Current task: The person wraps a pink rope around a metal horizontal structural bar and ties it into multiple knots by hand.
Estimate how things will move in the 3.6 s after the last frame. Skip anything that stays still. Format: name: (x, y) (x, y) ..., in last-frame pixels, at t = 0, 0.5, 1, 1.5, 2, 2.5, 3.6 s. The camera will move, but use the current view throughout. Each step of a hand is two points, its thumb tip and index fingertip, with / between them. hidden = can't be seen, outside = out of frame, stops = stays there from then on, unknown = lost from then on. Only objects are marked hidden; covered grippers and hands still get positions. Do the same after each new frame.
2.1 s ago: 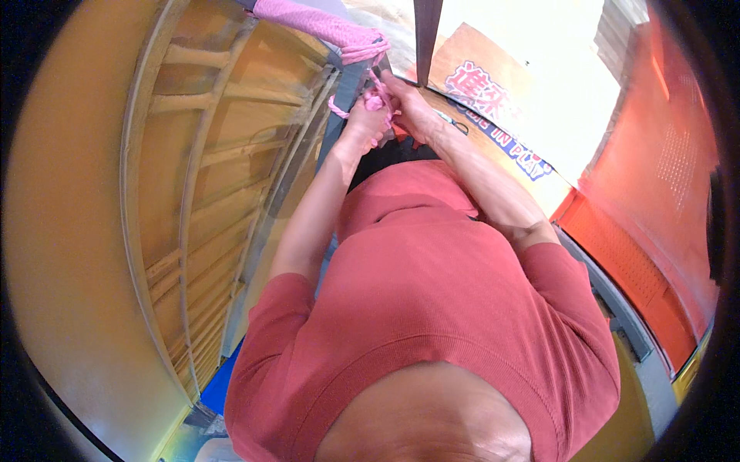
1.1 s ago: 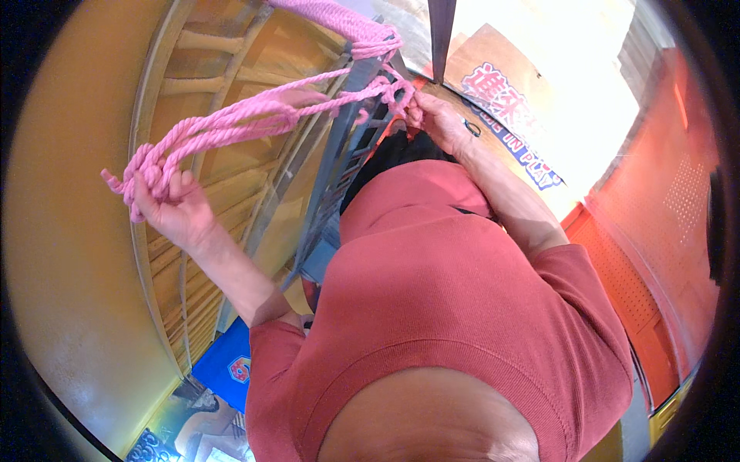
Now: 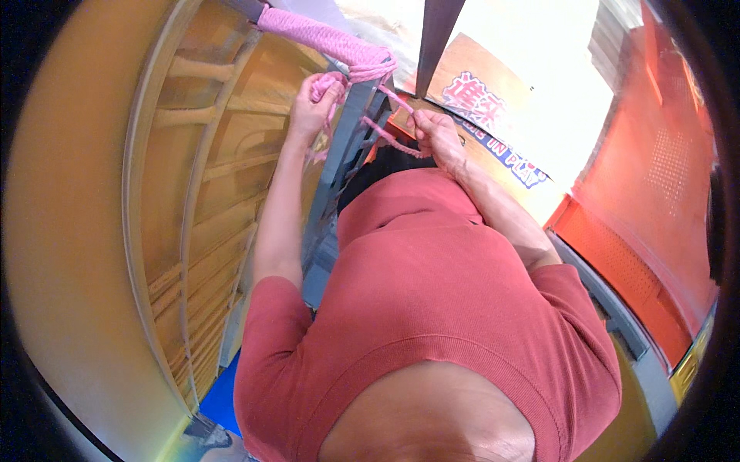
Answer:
pink rope: (331, 85) (384, 99) (386, 110) (405, 106) (392, 74) (406, 62) (396, 38)
left hand: (333, 84)/(326, 76) (340, 71)/(381, 85) (373, 104)/(385, 95) (369, 104)/(384, 93) (391, 91)/(384, 80) (393, 81)/(355, 64) (401, 79)/(360, 67)
right hand: (419, 109)/(414, 123) (409, 127)/(404, 122) (370, 121)/(377, 104) (429, 104)/(427, 122) (397, 57)/(394, 77) (398, 25)/(394, 41) outside

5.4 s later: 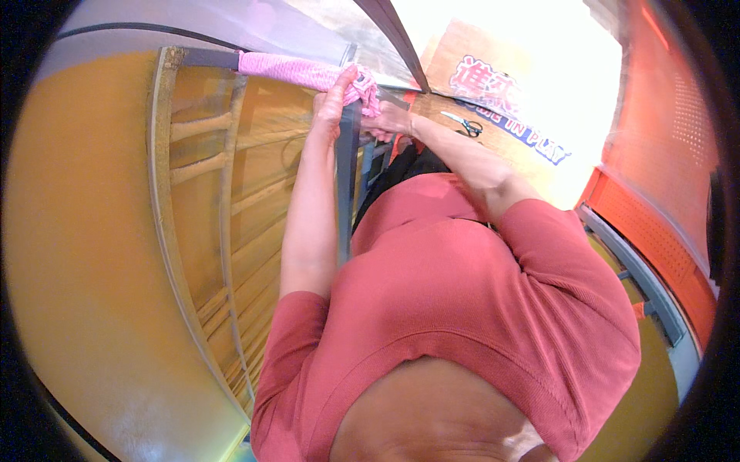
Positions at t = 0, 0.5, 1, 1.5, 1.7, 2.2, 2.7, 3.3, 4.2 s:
pink rope: (367, 95) (349, 34) (327, 37) (354, 60) (337, 43) (457, 144) (454, 150) (353, 16) (370, 87)
left hand: (353, 69)/(358, 84) (360, 69)/(361, 79) (366, 74)/(356, 76) (353, 80)/(359, 82) (337, 104)/(335, 101) (368, 101)/(381, 101) (363, 102)/(371, 105) (372, 99)/(330, 98) (333, 88)/(322, 77)
right hand: (361, 123)/(368, 126) (325, 16)/(323, 21) (318, 20)/(315, 25) (327, 11)/(323, 16) outside/(325, 5) (449, 152)/(447, 148) (443, 159)/(443, 156) outside/(310, 3) (333, 65)/(336, 67)

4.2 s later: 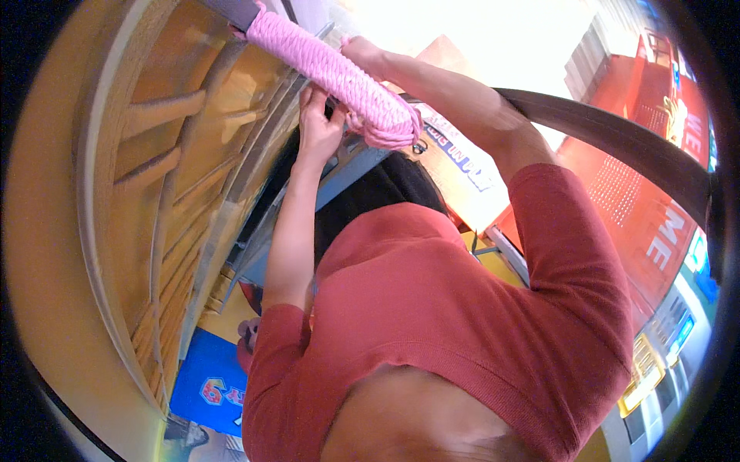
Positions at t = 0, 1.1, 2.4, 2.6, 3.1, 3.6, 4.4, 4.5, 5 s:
pink rope: (364, 95) (351, 121) (323, 138) (331, 116) (323, 103) (333, 119) (329, 132) (322, 121) (356, 104)
left hand: (347, 95)/(334, 74) (355, 143)/(355, 112) (328, 132)/(330, 149) (341, 114)/(330, 124) (336, 98)/(324, 108) (339, 116)/(333, 127) (333, 131)/(325, 140) (330, 117)/(322, 124) (365, 69)/(363, 61)
right hand: (333, 55)/(333, 57) (344, 83)/(341, 81) (345, 115)/(336, 118) (361, 45)/(355, 48) (426, 108)/(401, 99) (421, 88)/(394, 96) (398, 76)/(378, 80) (397, 80)/(378, 80) (413, 85)/(386, 77)

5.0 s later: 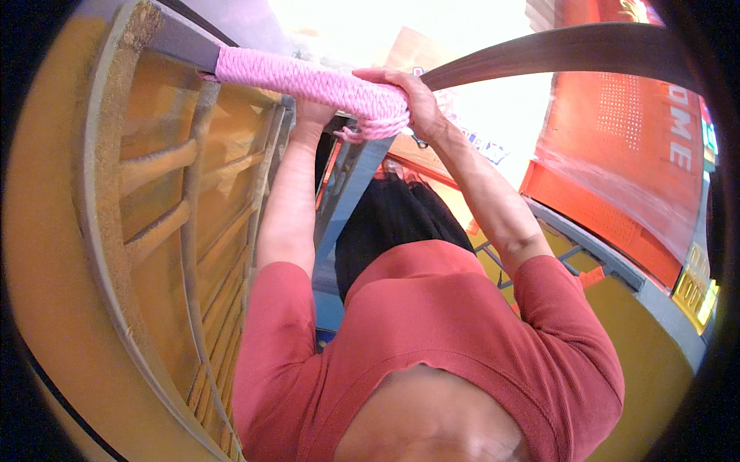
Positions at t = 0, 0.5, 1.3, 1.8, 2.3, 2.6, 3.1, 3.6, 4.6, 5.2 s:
pink rope: (345, 115) (328, 52) (316, 187) (339, 230) (359, 197) (381, 202) (370, 199) (408, 191) (434, 210) (408, 208)
left hand: (340, 80)/(335, 73) (330, 47)/(327, 53) (303, 174)/(320, 187) (320, 209)/(339, 216) (353, 197)/(370, 207) (391, 193)/(398, 209) (386, 190)/(396, 208) (458, 195)/(453, 215) (408, 186)/(406, 201) (417, 185)/(415, 201)
right hand: (388, 72)/(359, 75) (398, 62)/(369, 61) (387, 66)/(372, 70) (417, 102)/(406, 106) (347, 121)/(356, 125) (361, 139)/(365, 145) (345, 131)/(340, 134) (366, 143)/(366, 156) (496, 205)/(496, 202) (512, 178)/(496, 168)

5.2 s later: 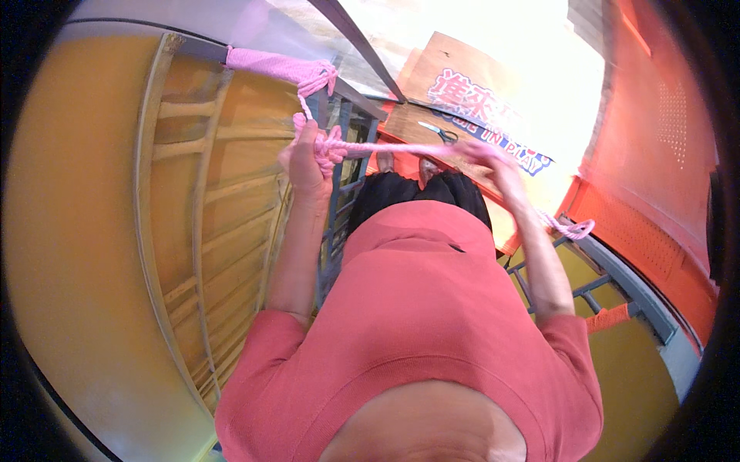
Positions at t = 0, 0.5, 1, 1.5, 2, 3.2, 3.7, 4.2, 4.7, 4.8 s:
pink rope: (330, 148) (318, 141) (357, 133) (366, 83) (357, 96) (366, 81) (368, 70) (370, 65) (346, 60) (345, 60)
left hand: (313, 118)/(318, 134) (301, 140)/(313, 140) (331, 139)/(333, 136) (323, 99)/(326, 90) (321, 92)/(326, 87) (345, 95)/(329, 84) (339, 87)/(320, 80) (341, 86)/(318, 80) (338, 96)/(323, 83) (323, 101)/(320, 85)
right hand: (486, 152)/(474, 143) (309, 102)/(312, 112) (334, 98)/(339, 106) (355, 83)/(370, 95) (335, 109)/(349, 119) (357, 90)/(372, 100) (353, 80)/(369, 76) (363, 72)/(370, 69) (353, 67)/(351, 61) (345, 65)/(344, 62)

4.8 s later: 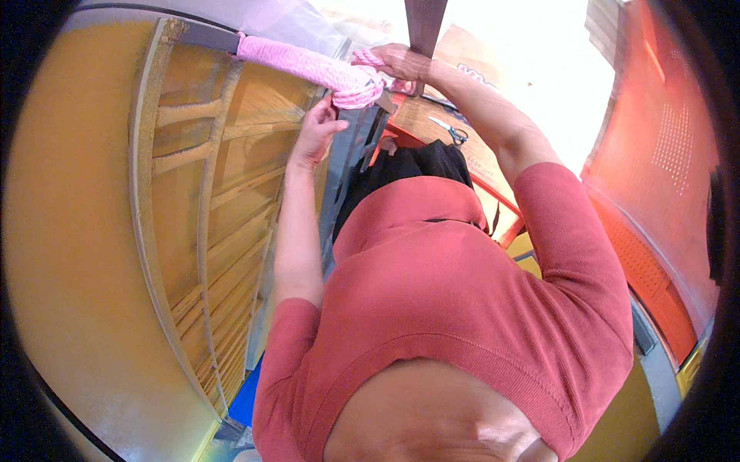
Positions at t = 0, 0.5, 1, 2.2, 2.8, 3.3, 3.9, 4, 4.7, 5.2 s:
pink rope: (368, 60) (337, 61) (339, 92) (302, 131) (324, 152) (380, 137) (413, 152) (405, 143) (403, 90) (390, 94)
left hand: (349, 110)/(342, 89) (332, 65)/(352, 58) (327, 77)/(334, 79) (283, 118)/(296, 117) (297, 143)/(311, 128) (416, 164)/(414, 155) (443, 190)/(436, 185) (437, 183)/(434, 175) (365, 108)/(349, 98) (368, 104)/(349, 90)
right hand: (369, 66)/(365, 62) (350, 76)/(333, 62) (347, 79)/(334, 63) (326, 143)/(331, 137) (351, 174)/(348, 155) (389, 111)/(351, 128) (383, 137)/(367, 140) (375, 126)/(363, 135) (389, 82)/(389, 89) (379, 86)/(378, 93)

